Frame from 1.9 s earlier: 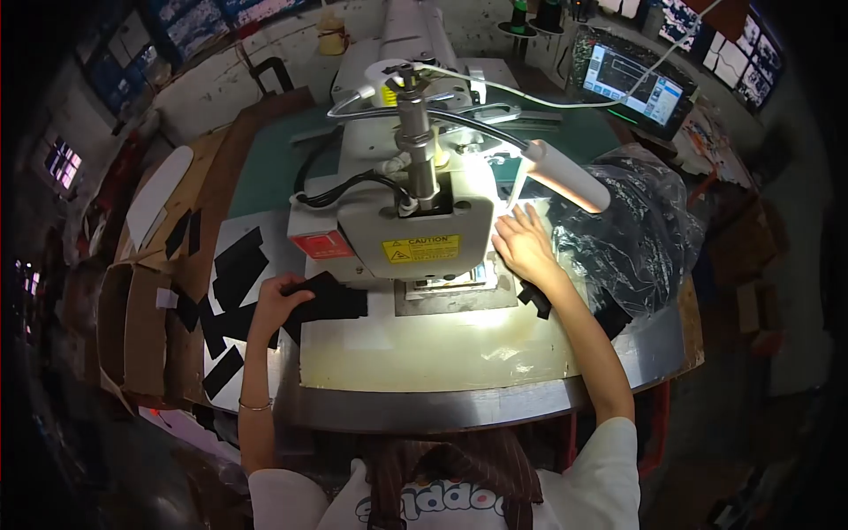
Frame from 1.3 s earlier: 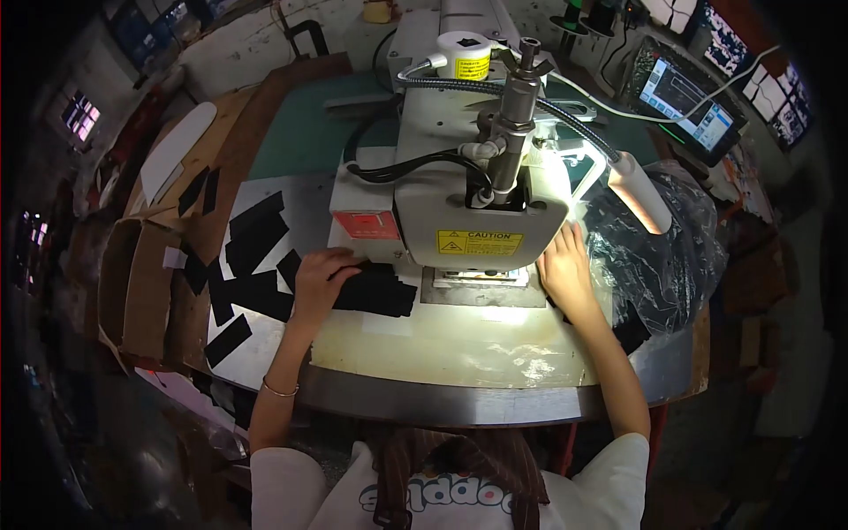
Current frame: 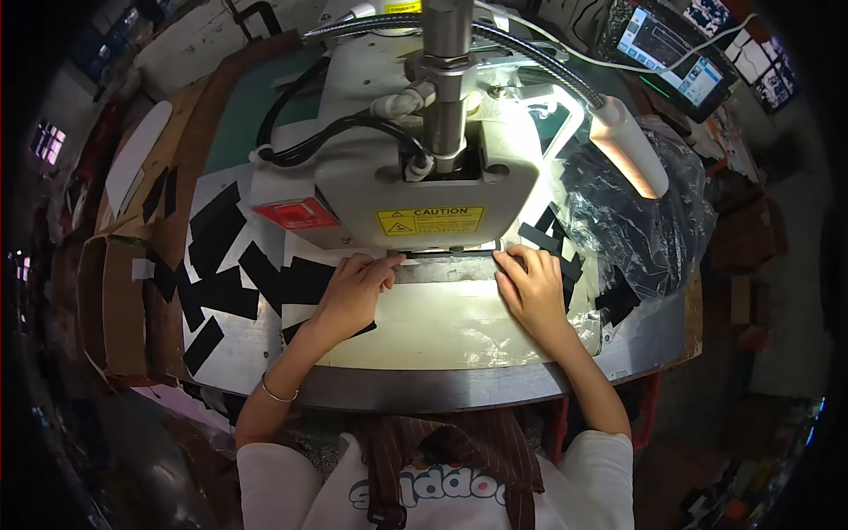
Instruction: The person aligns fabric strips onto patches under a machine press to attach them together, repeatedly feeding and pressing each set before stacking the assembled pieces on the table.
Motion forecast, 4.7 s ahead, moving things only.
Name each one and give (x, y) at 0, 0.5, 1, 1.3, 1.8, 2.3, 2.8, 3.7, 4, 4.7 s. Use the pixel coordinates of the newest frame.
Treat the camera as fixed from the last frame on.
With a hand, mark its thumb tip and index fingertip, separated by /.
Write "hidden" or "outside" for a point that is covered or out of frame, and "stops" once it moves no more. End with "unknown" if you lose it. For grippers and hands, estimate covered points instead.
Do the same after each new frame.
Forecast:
black fabric patch: (326, 330) (326, 330) (326, 330) (326, 330) (326, 330) (326, 330) (326, 330) (290, 285) (264, 287) (366, 303)
small black fabric strip: (539, 238) (541, 240) (455, 250) hidden hidden hidden hidden hidden hidden hidden
left hand: (375, 289)/(396, 267) (383, 313)/(376, 273) (429, 310)/(424, 285) (437, 296)/(432, 264) (448, 293)/(449, 251) (456, 283)/(464, 247) (422, 283)/(430, 258) (332, 254)/(318, 231) (293, 294)/(274, 269) (383, 295)/(386, 282)
right hand: (500, 277)/(500, 255) (550, 251)/(553, 240) (460, 248)/(468, 246) (460, 238)/(461, 232) (466, 277)/(467, 245) (487, 263)/(480, 246) (515, 248)/(517, 223) (512, 256)/(523, 223) (499, 248)/(500, 228) (523, 254)/(522, 245)

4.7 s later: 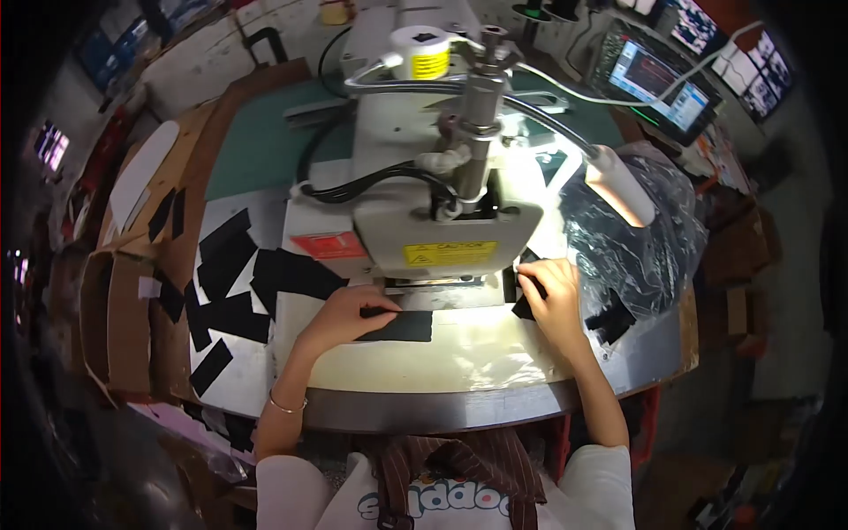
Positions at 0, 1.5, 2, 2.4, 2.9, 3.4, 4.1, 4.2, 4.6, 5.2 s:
black fabric patch: hidden (458, 362) (458, 362) (475, 357) (466, 343) stops
black fabric patch: (390, 326) (454, 282) (457, 280) hidden hidden hidden hidden hidden hidden hidden
small black fabric strip: hidden hidden hidden (555, 315) (475, 334) (456, 281) hidden hidden hidden hidden
left hand: (394, 321)/(396, 309) (388, 311)/(400, 303) (392, 313)/(401, 304) (452, 377)/(461, 343) (468, 338)/(445, 328) (440, 313)/(444, 288) (443, 312)/(459, 279) (445, 309)/(462, 276) (436, 315)/(451, 280) (417, 309)/(426, 288)
right hand: (524, 281)/(524, 272) (499, 261)/(505, 263) (503, 302)/(502, 283) (562, 322)/(564, 312) (493, 331)/(497, 325) (464, 264)/(473, 253) (473, 299)/(478, 277) (474, 300)/(477, 276) (506, 276)/(510, 252) (508, 268)/(509, 242)

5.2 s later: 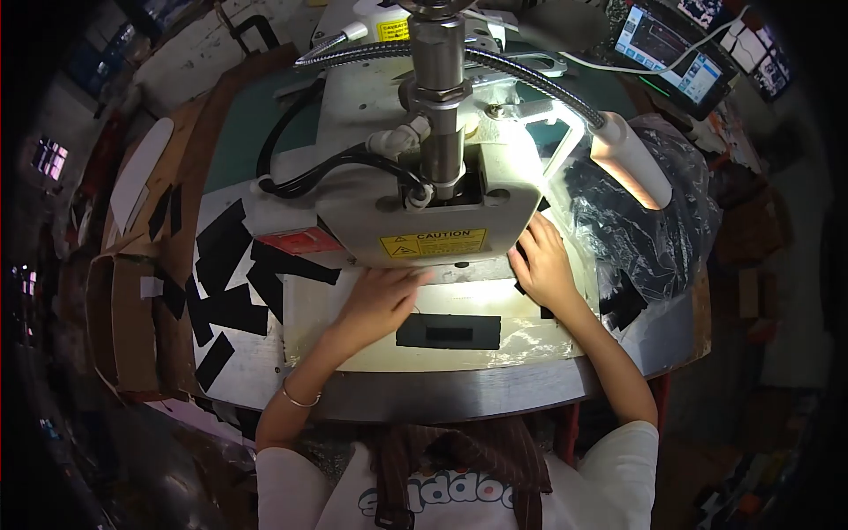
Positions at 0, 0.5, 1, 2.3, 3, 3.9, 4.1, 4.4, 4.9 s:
black fabric patch: hidden hidden hidden (489, 318) (454, 338) stops
black fabric patch: (299, 266) (304, 273) (296, 278) (355, 291) (382, 355) (452, 282) (451, 280) stops
left hand: (415, 295)/(424, 273) (306, 264)/(301, 236) (301, 247)/(300, 232) (342, 278)/(342, 269) (346, 331)/(349, 316) (395, 297)/(402, 285) (391, 298)/(400, 287) (389, 296)/(400, 286) (395, 303)/(401, 287)
right hand: (511, 250)/(512, 222) (519, 257)/(521, 232) (515, 237)/(515, 218) (538, 347)/(542, 346) (497, 359)/(504, 335) (503, 255)/(512, 260) (502, 261)/(509, 265) (502, 252)/(509, 256) (509, 285)/(507, 267)

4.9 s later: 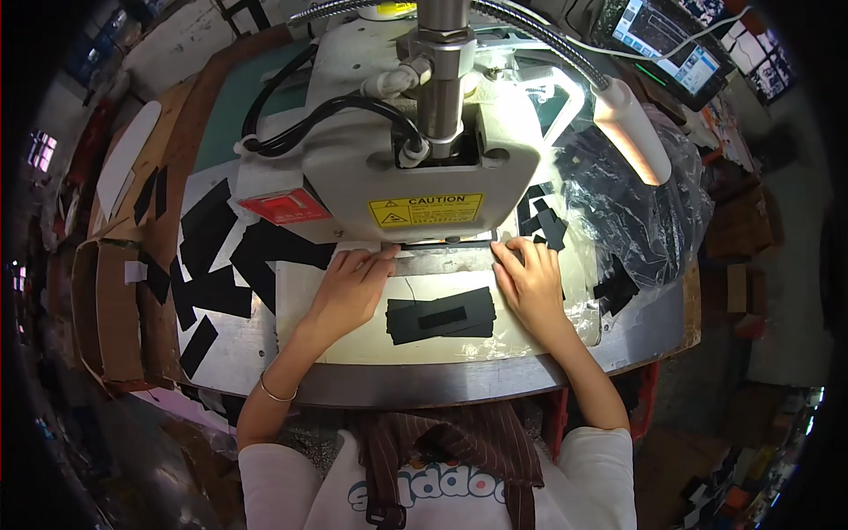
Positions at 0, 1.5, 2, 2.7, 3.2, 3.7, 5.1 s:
black fabric patch: hidden hidden (286, 245) (286, 245) (286, 245) (236, 231) (330, 267)
small black fabric strip: hidden (458, 258) (450, 243) hidden hidden hidden hidden
left hand: (381, 283)/(388, 266) (431, 302)/(429, 292) (429, 272)/(436, 244) (438, 273)/(459, 238) (413, 277)/(432, 246) (324, 233)/(322, 214) (327, 263)/(331, 248)
right hand: (498, 265)/(497, 247) (469, 251)/(471, 248) (457, 231)/(465, 214) (511, 227)/(510, 205) (500, 231)/(503, 203) (506, 225)/(505, 202) (521, 251)/(519, 231)

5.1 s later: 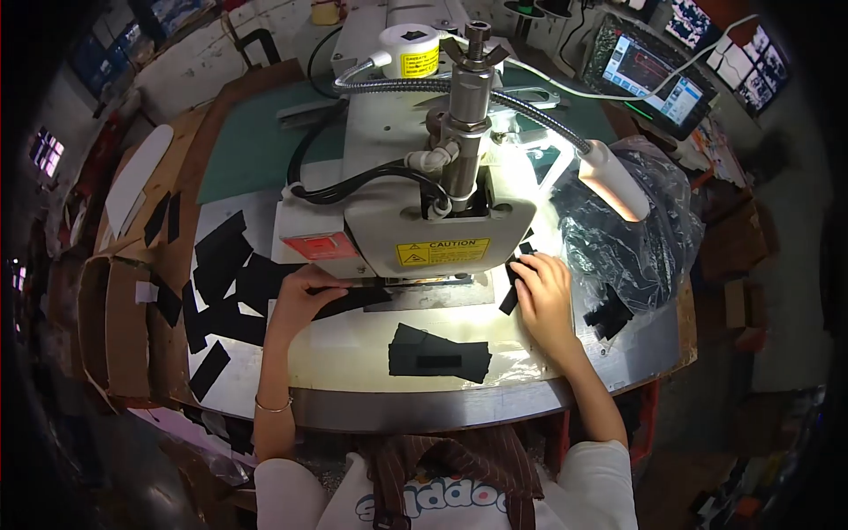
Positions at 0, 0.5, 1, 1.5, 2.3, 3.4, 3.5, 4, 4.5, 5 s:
black fabric patch: (347, 299) (357, 308) (406, 343) (451, 282) (452, 284) hidden hidden hidden hidden hidden
small black fabric strip: hidden hidden hidden hidden hidden (477, 310) (460, 301) (456, 277) hidden hidden
left hand: (342, 296)/(345, 282) (351, 301)/(351, 290) (405, 334)/(408, 324) (387, 313)/(395, 309) (385, 316)/(394, 309) (464, 307)/(461, 305) (448, 303)/(438, 298) (427, 308)/(442, 280) (437, 308)/(461, 273) (435, 306)/(461, 275)
right hand: (521, 284)/(519, 266) (492, 263)/(498, 252) (510, 346)/(516, 322) (494, 266)/(501, 273) (522, 299)/(521, 284) (488, 310)/(495, 304) (471, 296)/(482, 297) (460, 264)/(469, 257) (480, 306)/(479, 280) (506, 282)/(516, 242)

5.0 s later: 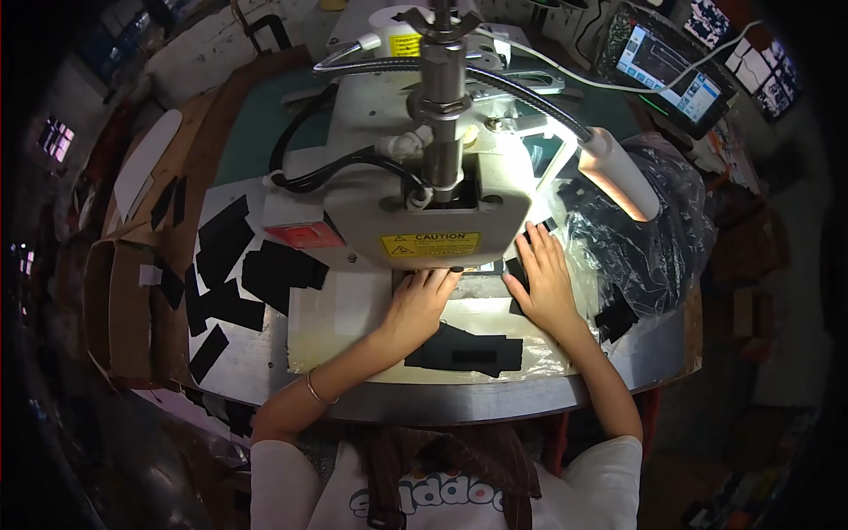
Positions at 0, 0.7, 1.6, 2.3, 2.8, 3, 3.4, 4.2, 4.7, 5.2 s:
black fabric patch: hidden hidden hidden hidden (543, 272) (458, 367) (464, 366) (464, 366) (475, 359) (456, 344)
black fabric patch: hidden hidden hidden (324, 275) (322, 279) (409, 330) (448, 276) (450, 273) hidden hidden
small black fabric strip: hidden hidden hidden hidden hidden hidden hidden hidden (553, 283) (453, 275)
left hand: (434, 297)/(462, 267) (372, 279)/(368, 267) (204, 246)/(202, 254) (314, 261)/(311, 253) (315, 272)/(317, 265) (401, 315)/(406, 307) (382, 298)/(386, 290) (379, 302)/(389, 299) (458, 377)/(475, 339) (440, 331)/(435, 305)
right hand: (509, 276)/(520, 236) (513, 265)/(510, 242) (517, 252)/(519, 241) (510, 257)/(513, 240) (572, 282)/(578, 281) (499, 342)/(509, 318) (495, 264)/(504, 271) (496, 294)/(498, 272) (556, 300)/(559, 290) (466, 271)/(470, 270)

